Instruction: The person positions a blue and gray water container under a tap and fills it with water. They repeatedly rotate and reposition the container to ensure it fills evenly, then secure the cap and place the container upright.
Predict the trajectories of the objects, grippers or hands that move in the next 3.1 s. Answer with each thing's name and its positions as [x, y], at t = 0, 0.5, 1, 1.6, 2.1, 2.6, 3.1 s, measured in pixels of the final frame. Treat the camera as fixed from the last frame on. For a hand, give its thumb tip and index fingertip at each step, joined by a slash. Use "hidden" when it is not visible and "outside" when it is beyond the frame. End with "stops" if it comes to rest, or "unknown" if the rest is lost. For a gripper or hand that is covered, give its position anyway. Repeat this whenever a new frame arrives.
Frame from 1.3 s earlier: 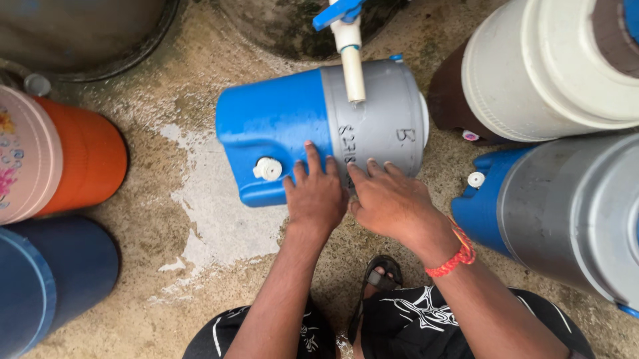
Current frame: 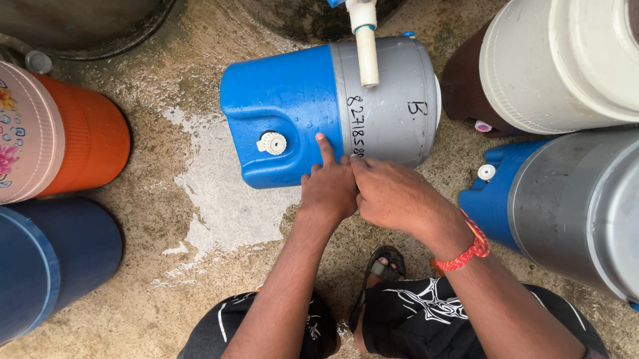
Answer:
blue and gray water container: [330, 112] [330, 122] [336, 135] [343, 138] [343, 144] [342, 146] [350, 147]
left hand: [351, 194]/[341, 160] [363, 201]/[350, 198] [352, 186]/[326, 142] [365, 208]/[336, 155] [370, 222]/[341, 173] [373, 219]/[340, 175] [375, 223]/[347, 181]
right hand: [366, 197]/[355, 164] [372, 169]/[380, 124] [361, 198]/[359, 175] [361, 118]/[358, 93] [310, 139]/[296, 115] [302, 118]/[325, 85] [389, 87]/[400, 81]

